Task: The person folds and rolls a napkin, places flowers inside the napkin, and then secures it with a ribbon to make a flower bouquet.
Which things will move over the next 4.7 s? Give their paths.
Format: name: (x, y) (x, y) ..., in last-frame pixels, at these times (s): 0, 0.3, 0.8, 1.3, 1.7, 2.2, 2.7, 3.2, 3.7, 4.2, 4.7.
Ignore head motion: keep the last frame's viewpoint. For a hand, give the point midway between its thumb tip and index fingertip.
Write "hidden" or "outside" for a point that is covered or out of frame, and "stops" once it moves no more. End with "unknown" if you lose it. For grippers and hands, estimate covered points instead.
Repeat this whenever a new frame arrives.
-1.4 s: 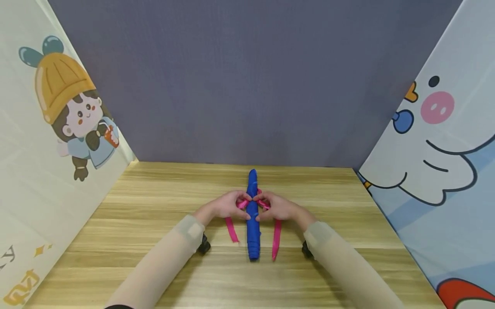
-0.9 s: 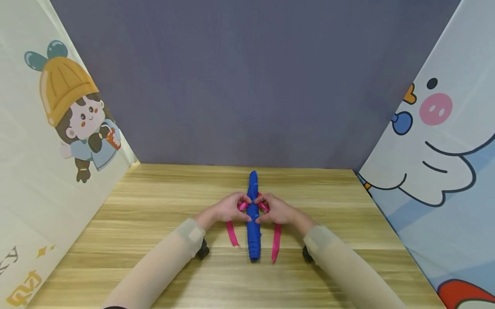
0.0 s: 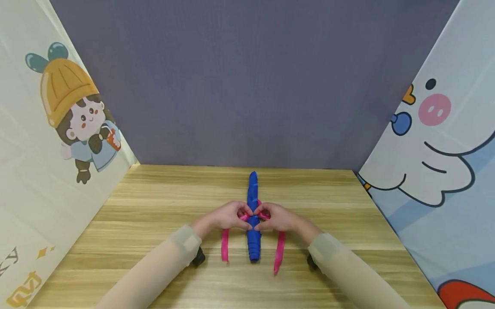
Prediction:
pink satin ribbon: (256, 209) (256, 211) (255, 216) (255, 219) (255, 221) (254, 214) stops
left hand: (254, 225) (252, 225) (252, 231) (252, 236) (252, 239) (242, 222) (234, 209) (232, 210) (228, 210) (221, 212) (218, 212)
right hand: (256, 223) (257, 224) (256, 231) (256, 237) (257, 239) (269, 225) (281, 214) (284, 214) (290, 212) (301, 217) (304, 215)

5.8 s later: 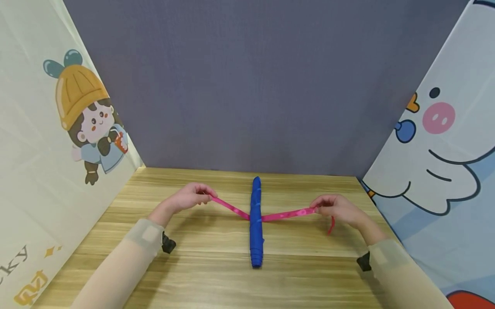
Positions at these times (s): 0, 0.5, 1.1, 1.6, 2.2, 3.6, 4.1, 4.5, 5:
pink satin ribbon: (257, 218) (257, 218) (257, 218) (257, 217) (258, 207) (257, 205) (257, 205) (257, 206) (256, 210)
left hand: (214, 200) (218, 194) (229, 189) (241, 185) (253, 189) (258, 185) (257, 185) (256, 190) (244, 192)
right hand: (316, 211) (313, 204) (301, 198) (289, 197) (270, 196) (261, 189) (263, 191) (270, 190) (280, 195)

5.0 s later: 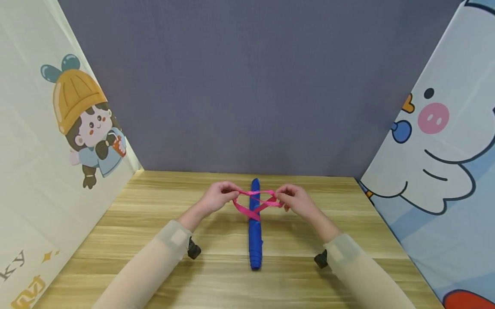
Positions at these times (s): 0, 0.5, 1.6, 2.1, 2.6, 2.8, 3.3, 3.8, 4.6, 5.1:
left hand: (242, 194) (236, 191) (227, 194) (228, 193) (233, 189) (235, 188) (239, 188) (243, 186) (243, 193) (250, 219)
right hand: (277, 196) (282, 199) (289, 203) (288, 197) (281, 191) (279, 190) (278, 188) stops

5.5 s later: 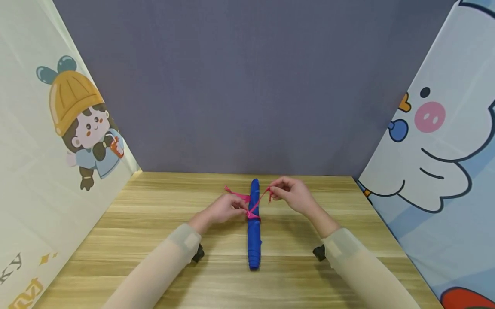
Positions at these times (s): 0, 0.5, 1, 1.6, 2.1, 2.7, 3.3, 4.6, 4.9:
left hand: (248, 214) (254, 206) (258, 213) stops

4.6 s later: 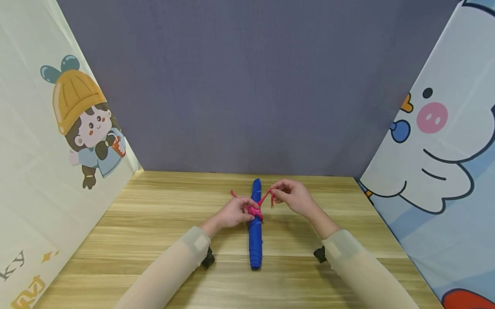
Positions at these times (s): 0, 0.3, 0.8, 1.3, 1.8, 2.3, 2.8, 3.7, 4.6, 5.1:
left hand: (258, 216) (259, 216) (261, 214) (259, 213) (256, 215) (247, 214) (234, 216) (227, 222) (233, 218) (248, 222)
right hand: (273, 192) (273, 192) (273, 193) (275, 194) (280, 196) (287, 202) (291, 211) (297, 214) (289, 212) (269, 219)

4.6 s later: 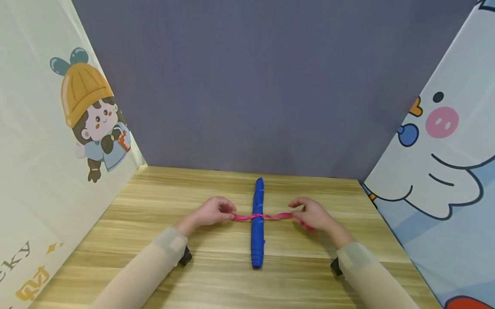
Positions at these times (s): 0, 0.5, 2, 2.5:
left hand: (236, 217) (251, 221) (243, 225) (243, 225)
right hand: (292, 212) (272, 219) (279, 213) (280, 214)

